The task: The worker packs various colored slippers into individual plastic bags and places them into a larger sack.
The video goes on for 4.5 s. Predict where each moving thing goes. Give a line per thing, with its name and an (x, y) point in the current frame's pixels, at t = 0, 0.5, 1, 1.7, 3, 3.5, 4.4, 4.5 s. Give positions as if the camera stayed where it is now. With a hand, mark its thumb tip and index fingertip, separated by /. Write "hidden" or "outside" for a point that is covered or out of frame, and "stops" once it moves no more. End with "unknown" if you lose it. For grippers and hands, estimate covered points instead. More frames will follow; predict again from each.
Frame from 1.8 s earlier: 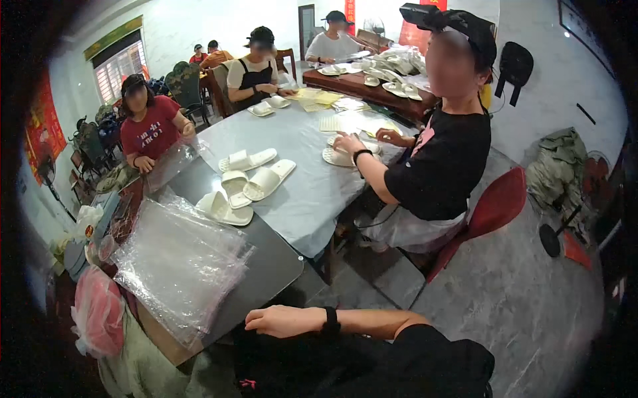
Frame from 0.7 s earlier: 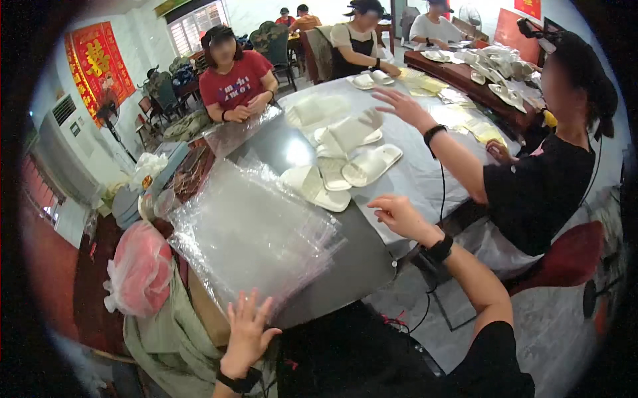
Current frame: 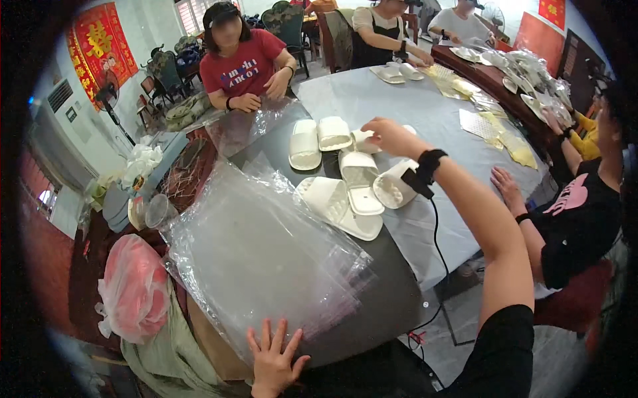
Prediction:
white slipper: (397, 184) (397, 184) (402, 195) (412, 231) (428, 273) (404, 270) (398, 295) (396, 301)
white slipper: (373, 140) (373, 140) (392, 149) (434, 190) (436, 243) (397, 233) hidden hidden
left hand: (308, 356)/(299, 332) (307, 359)/(298, 333) (305, 354)/(296, 329) (302, 345)/(295, 323) (300, 337)/(291, 321) (287, 346)/(277, 328) (358, 353)/(356, 326) (359, 352)/(356, 324)
right hand: (373, 140)/(366, 130) (405, 171)/(382, 149) (402, 178)/(394, 173) (418, 216)/(419, 211) (428, 298)/(425, 293) (410, 257)/(400, 212) (403, 283)/(392, 260) (403, 287)/(391, 266)

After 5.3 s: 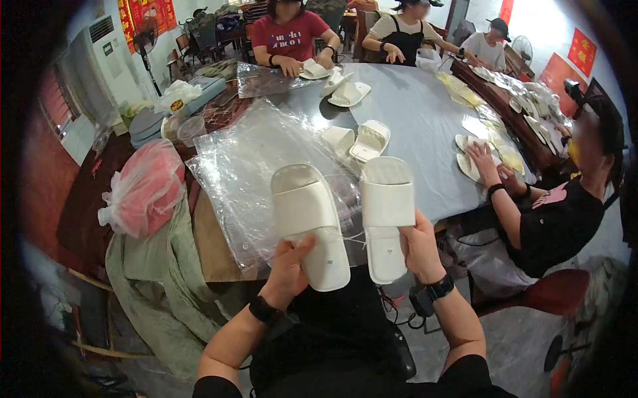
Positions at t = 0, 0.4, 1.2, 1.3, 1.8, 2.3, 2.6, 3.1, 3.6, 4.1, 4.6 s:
white slipper: (310, 227) (330, 220) (313, 230) (309, 234) (320, 239) (306, 239) (352, 224) (385, 221) (384, 213) (380, 210) (427, 197)
white slipper: (387, 219) (381, 207) (346, 205) (339, 223) (359, 213) (368, 216) (342, 173) (342, 222) (348, 230) (341, 233) (404, 220)
clear plastic bag: (261, 179) (261, 179) (261, 179) (261, 179) (261, 179) (261, 179) (261, 179) (261, 179) (261, 179) (261, 179) (274, 174)
left hand: (312, 238)/(314, 223) (329, 224)/(326, 212) (313, 247)/(317, 232) (312, 252)/(314, 232) (311, 243)/(319, 235) (306, 229)/(332, 226) (336, 212)/(361, 216) (379, 226)/(369, 208) (340, 268)/(343, 240) (259, 256)/(265, 237) (284, 238)/(290, 226)
right hand: (396, 221)/(390, 206) (389, 201)/(385, 194) (342, 242)/(336, 201) (355, 229)/(355, 190) (371, 213)/(373, 190) (383, 211)/(383, 188) (363, 227)/(363, 201) (395, 218)/(401, 188) (397, 217)/(401, 188) (351, 236)/(356, 229) (411, 230)/(410, 224)

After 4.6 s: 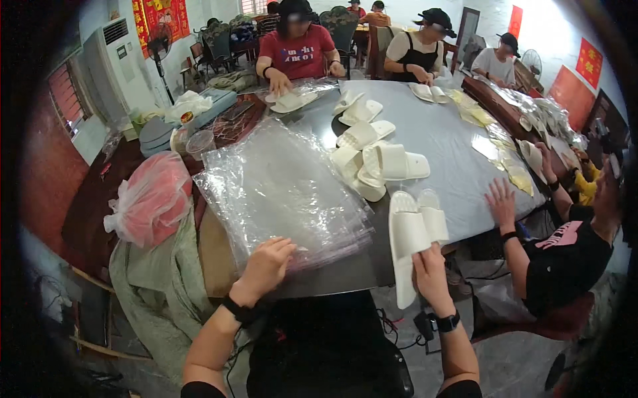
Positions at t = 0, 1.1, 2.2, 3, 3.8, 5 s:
white slipper: (433, 221) (411, 240) (387, 271) (378, 259) (345, 207) (346, 215)
white slipper: (409, 244) (380, 280) (366, 317) (345, 298) (304, 216) (310, 215)
clear plastic bag: (279, 194) (268, 190) (280, 205) (277, 205) (318, 217) (336, 215)
left hand: (287, 257)/(294, 246) (220, 234)/(230, 227) (293, 252)/(292, 244) (306, 250)/(305, 245) (331, 307)/(333, 297) (276, 323)/(299, 291)
right hand: (415, 255)/(414, 248) (396, 289)/(390, 269) (396, 317)/(378, 302) (372, 300)/(370, 295) (319, 220)/(318, 212) (390, 281)/(363, 270)

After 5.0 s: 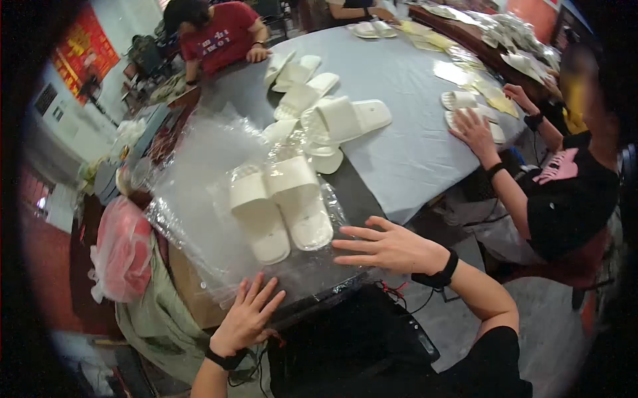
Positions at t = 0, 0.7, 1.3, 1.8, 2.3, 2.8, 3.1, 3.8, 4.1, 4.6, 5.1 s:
white slipper: (301, 199) (301, 199) (281, 205) (252, 209) (148, 264) (111, 366) (146, 391) (159, 355) (196, 338) hidden hidden
white slipper: (258, 212) (258, 212) (240, 216) (227, 217) (197, 285) (156, 360) (179, 391) (186, 365) hidden hidden hidden
clear plastic bag: (279, 214) (255, 222) (242, 194) (241, 203) (144, 275) (108, 383) outside (138, 382) (169, 361) (178, 347) (198, 342)
large green woven sack: (164, 328) (164, 328) (164, 328) (164, 328) (164, 328) (164, 328) (164, 328) (189, 341) (185, 361) (176, 353) (163, 346)
left hand: (273, 332)/(282, 295) (257, 276)/(249, 257) (295, 276)/(271, 239) (247, 268)/(237, 243) (141, 317)/(145, 311) (129, 395)/(125, 389) outside/(148, 393) (181, 372)/(169, 366) (222, 350)/(208, 336) (224, 333)/(218, 319) (249, 329)/(239, 314)
right hand: (375, 258)/(339, 258) (349, 217)/(358, 209) (318, 203)/(310, 206) (287, 256)/(273, 222) (296, 278)/(278, 251) (319, 246)/(297, 223) (300, 267)/(268, 250) (228, 332)/(217, 331) (254, 349)/(256, 345) (257, 349)/(260, 346) (255, 353)/(256, 350)

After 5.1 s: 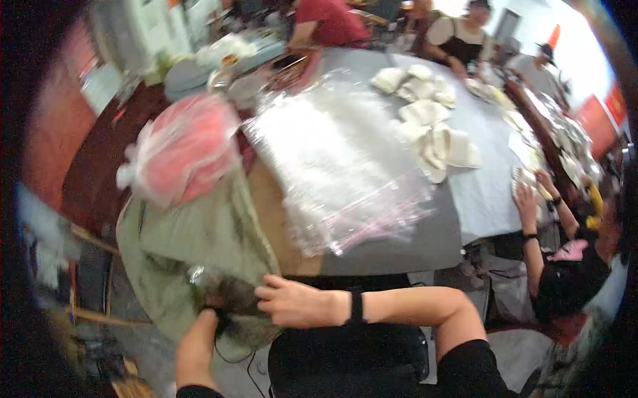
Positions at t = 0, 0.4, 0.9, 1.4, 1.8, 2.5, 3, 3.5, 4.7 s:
clear plastic bag: (204, 279) (217, 274) (228, 293) stops
large green woven sack: (194, 269) (226, 258) (231, 272) (223, 256) (232, 296) (226, 275) (208, 292) (281, 222) (281, 222)
pair of white slippers: (523, 189) (523, 189) (523, 189) (523, 189) (523, 189) (523, 189) (523, 189) (523, 189) (431, 152)
left hand: (254, 289)/(251, 270) (235, 286)/(236, 278) (230, 326)/(226, 321) (360, 385)/(370, 360) outside unknown
right hand: (294, 314)/(296, 311) (296, 297)/(297, 294) (300, 301)/(299, 298) (295, 343)/(265, 330) (294, 351)/(263, 343) (278, 334)/(256, 334) (259, 341)/(247, 339) (386, 366)/(364, 360) (432, 131)/(435, 123)

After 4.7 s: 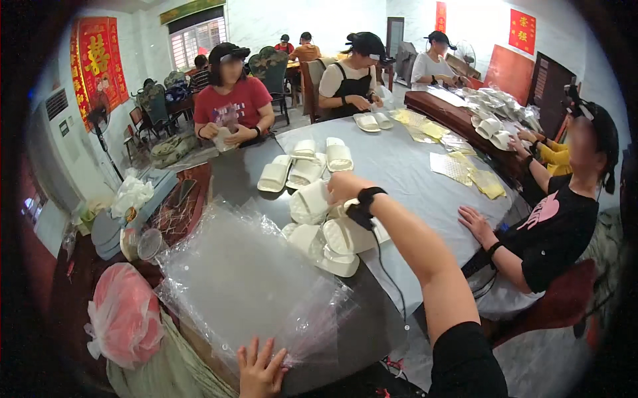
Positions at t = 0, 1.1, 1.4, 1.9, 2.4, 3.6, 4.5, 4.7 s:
pair of white slippers: (344, 221) (372, 247) (379, 263) (377, 265) (374, 241) (379, 281) (397, 276) (393, 283)
clear plastic bag: (249, 284) (249, 284) (249, 284) (249, 284) (250, 290) (248, 290) (255, 297) (258, 304)
left hand: (283, 368)/(282, 350) (275, 359)/(277, 343) (276, 357)/(274, 339) (272, 359)/(279, 348) (286, 362)/(289, 352) (325, 367)/(314, 347) (272, 373)/(274, 346) (314, 382)/(312, 358)
right hand: (330, 207)/(333, 193) (392, 238)/(391, 238) (387, 274)/(381, 260) (387, 290)/(372, 284) (388, 259)/(377, 250) (391, 301)/(385, 295) (412, 302)/(410, 285) (409, 306)/(406, 289)

